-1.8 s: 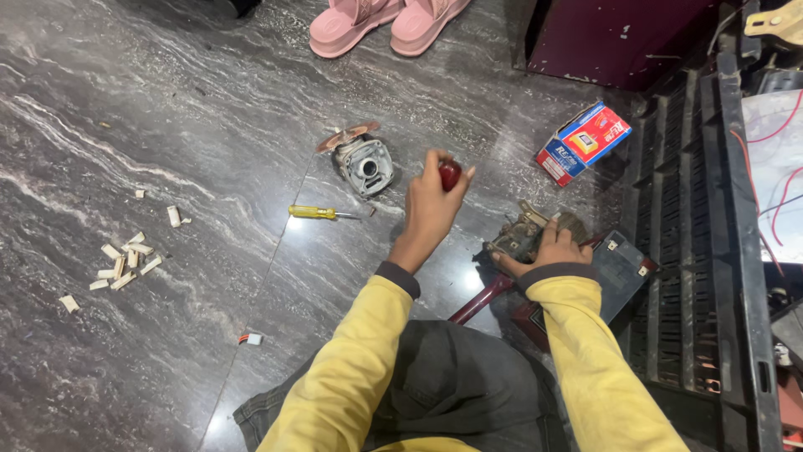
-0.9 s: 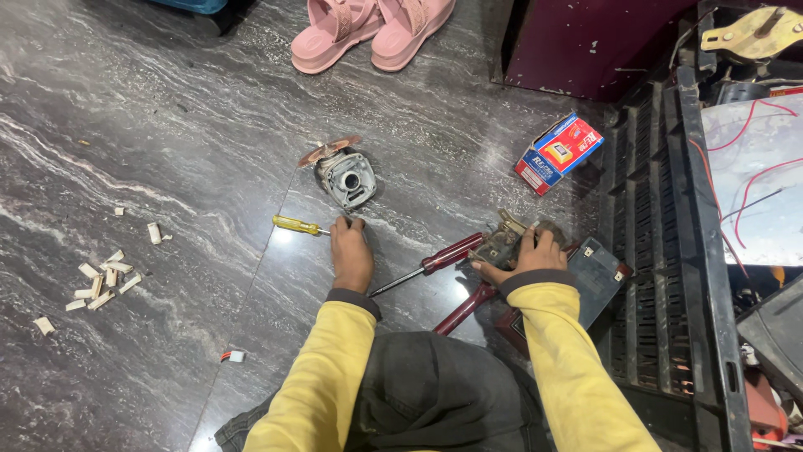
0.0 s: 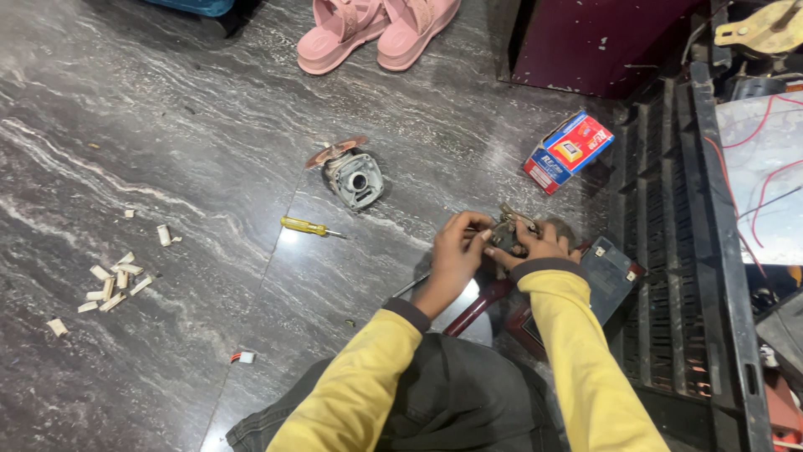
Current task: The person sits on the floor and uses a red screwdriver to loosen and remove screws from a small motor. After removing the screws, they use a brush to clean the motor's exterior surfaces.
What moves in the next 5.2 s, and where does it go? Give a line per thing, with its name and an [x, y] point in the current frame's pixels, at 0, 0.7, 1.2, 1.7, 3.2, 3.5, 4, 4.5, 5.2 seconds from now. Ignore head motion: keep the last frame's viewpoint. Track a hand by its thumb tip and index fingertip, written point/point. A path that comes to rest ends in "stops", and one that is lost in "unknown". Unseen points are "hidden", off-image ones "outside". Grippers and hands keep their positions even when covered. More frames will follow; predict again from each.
red-handled screwdriver: [424, 276] [424, 276] [424, 276] [424, 276] hidden hidden hidden hidden [431, 227]
left hand: [487, 233]/[489, 223] [484, 234]/[488, 224] [481, 235]/[482, 229] [486, 241]/[487, 232] [476, 237]/[488, 228] [483, 235]/[489, 221] [483, 242]/[498, 224] [479, 244]/[479, 207] [430, 244]/[425, 219]
right hand: [489, 258]/[520, 225] [490, 260]/[515, 221] [486, 258]/[516, 221] [489, 258]/[517, 221] [483, 258]/[514, 223] [487, 258]/[512, 222] [487, 258]/[513, 221] [483, 257]/[514, 221] [476, 251]/[499, 221]

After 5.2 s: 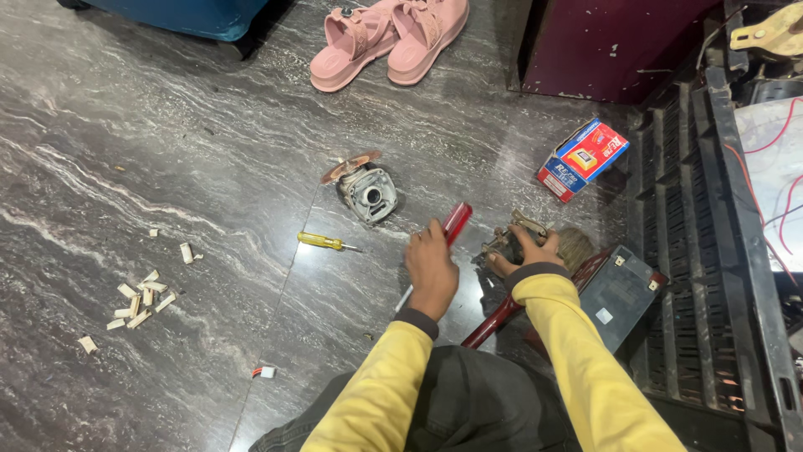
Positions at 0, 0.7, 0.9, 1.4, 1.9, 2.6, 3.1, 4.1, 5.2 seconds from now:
red-handled screwdriver: [445, 239] [445, 229] [452, 234] [456, 232] [468, 218] [475, 234] [468, 230] [479, 217] [475, 206]
left hand: [445, 254]/[439, 229] [456, 231]/[391, 195] [468, 235]/[406, 197] [470, 238]/[414, 197] [469, 234]/[426, 171] [477, 251]/[462, 212] [474, 241]/[441, 204] [462, 210]/[475, 187] [454, 177]/[474, 155]
right hand: [491, 260]/[513, 229] [497, 246]/[515, 228] [504, 243]/[515, 226] [503, 243]/[512, 229] [505, 241]/[512, 230] [508, 243]/[513, 230] [509, 244]/[513, 230] [504, 235]/[509, 228] [497, 236]/[503, 229]

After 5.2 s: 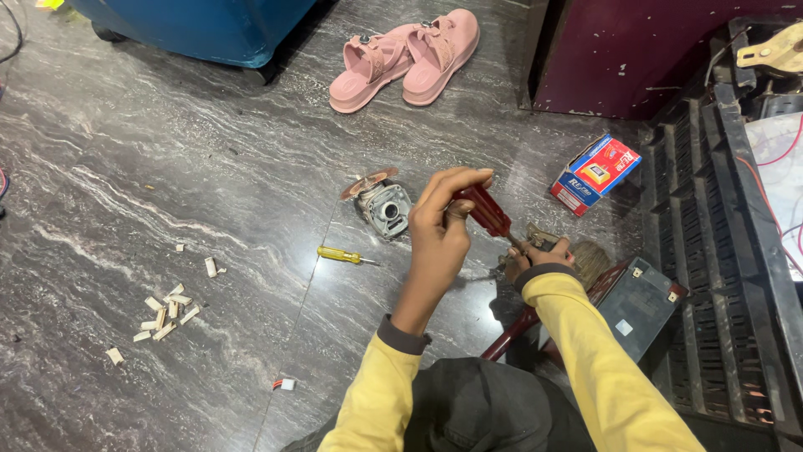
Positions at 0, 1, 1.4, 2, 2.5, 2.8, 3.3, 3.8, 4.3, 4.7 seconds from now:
red-handled screwdriver: [492, 220] [435, 231] [422, 235] [417, 268] [401, 274] [404, 272] [415, 267] [462, 297] [465, 299] [460, 296]
small dark motor with red wire: [529, 247] [528, 252] [529, 255] [527, 263] [525, 268] [519, 270] [516, 260] stops
left hand: [469, 192]/[489, 171] [419, 219]/[409, 204] [385, 232]/[374, 220] [396, 267]/[377, 235] [448, 275]/[444, 238] [386, 297]/[384, 271] [414, 282]/[408, 239] [444, 327]/[448, 283] [445, 332]/[453, 289] [436, 326]/[437, 283]
right hand: [511, 250]/[516, 244] [508, 257]/[519, 244] [510, 262]/[520, 246] [516, 292]/[513, 242] [523, 304]/[524, 254] [524, 285]/[546, 248] [520, 273]/[536, 242] [521, 266]/[523, 256] stops

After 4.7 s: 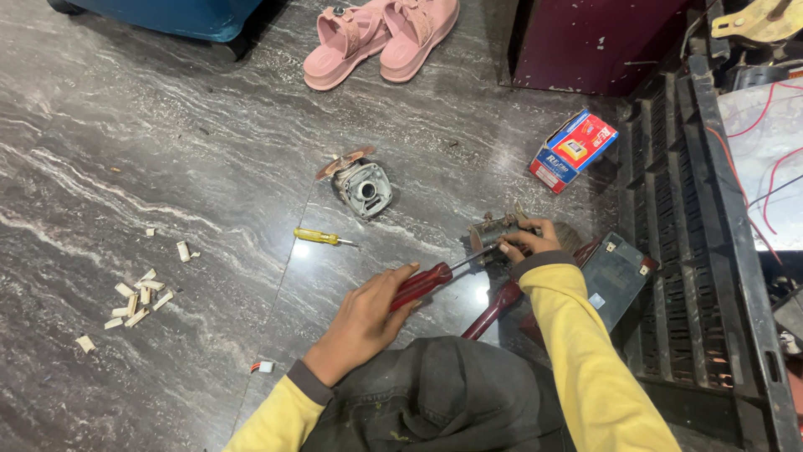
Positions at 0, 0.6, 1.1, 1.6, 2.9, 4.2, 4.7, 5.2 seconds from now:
red-handled screwdriver: [439, 275] [447, 269] [465, 263] [460, 249] [453, 238] [453, 231] [458, 236] [460, 236]
left hand: [417, 305]/[417, 262] [405, 309]/[433, 277] [456, 295]/[465, 264] [452, 270]/[442, 245] [449, 238]/[408, 225] [407, 191]/[401, 202] [429, 199]/[416, 207] [442, 215]/[430, 215]
right hand: [503, 249]/[505, 239] [504, 253]/[506, 239] [503, 263]/[513, 235] [498, 255]/[516, 224] [507, 253]/[524, 221] [513, 219]/[536, 205] [523, 214]/[536, 219] [525, 216]/[535, 220]

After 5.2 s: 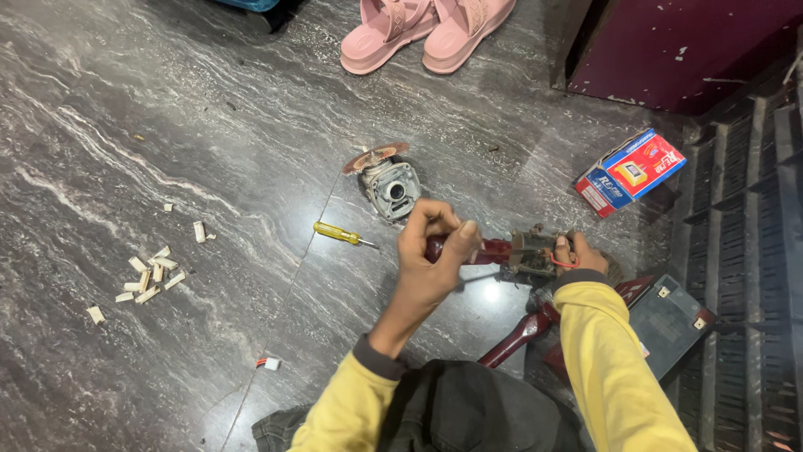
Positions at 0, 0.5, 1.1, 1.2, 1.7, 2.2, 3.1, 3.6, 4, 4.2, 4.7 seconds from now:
red-handled screwdriver: [491, 252] [470, 255] [470, 227] [466, 230] [462, 230] [458, 227] [461, 222] [458, 231] [455, 231] [459, 231] [463, 243]
small dark motor with red wire: [536, 255] [519, 255] [514, 256] [513, 256] [511, 255] [505, 256] [507, 255] [504, 260] [502, 262] [506, 261] [511, 260]
left hand: [474, 227]/[460, 225] [451, 276]/[455, 232] [416, 228]/[436, 210] [408, 236]/[429, 216] [416, 225]/[433, 204] [406, 218]/[421, 208] [424, 195]/[444, 181] [429, 211]/[437, 196] [419, 219]/[431, 196] [419, 221]/[434, 194] [415, 236]/[434, 207]
right hand: [555, 229]/[564, 233] [536, 238]/[545, 245] [535, 238]/[543, 240] [529, 240]/[542, 241] [526, 237]/[538, 240] [522, 243]/[535, 245] [527, 245]/[539, 244] [523, 248]/[533, 248] [523, 245]/[535, 241] [527, 243]/[533, 239] [524, 243]/[538, 248]

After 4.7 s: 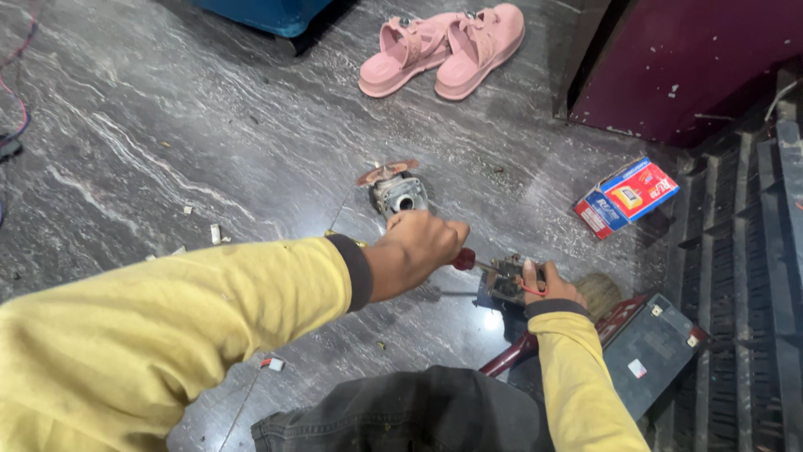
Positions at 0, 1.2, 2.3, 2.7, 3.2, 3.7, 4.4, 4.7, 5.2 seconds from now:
red-handled screwdriver: [465, 260] [453, 263] [458, 255] [453, 257] [455, 247] [443, 237] [429, 287] [446, 298] [474, 290]
small dark motor with red wire: [512, 281] [517, 278] [509, 283] [506, 284] [504, 281] [506, 284] [506, 284] [501, 287] [502, 295]
left hand: [420, 251]/[439, 224] [416, 266]/[429, 244] [419, 246]/[426, 234] [410, 261]/[417, 247] [418, 239]/[432, 222] [404, 228]/[415, 218] [403, 312]/[397, 288] [428, 326]/[422, 300] [464, 318]/[446, 299]
right hand: [525, 265]/[539, 271] [533, 261]/[548, 260] [531, 265]/[538, 264] [529, 263]/[535, 260] [526, 261]/[533, 265] [504, 272]/[532, 254] [515, 268]/[538, 271] [505, 280]/[534, 269] [488, 287]/[530, 258]

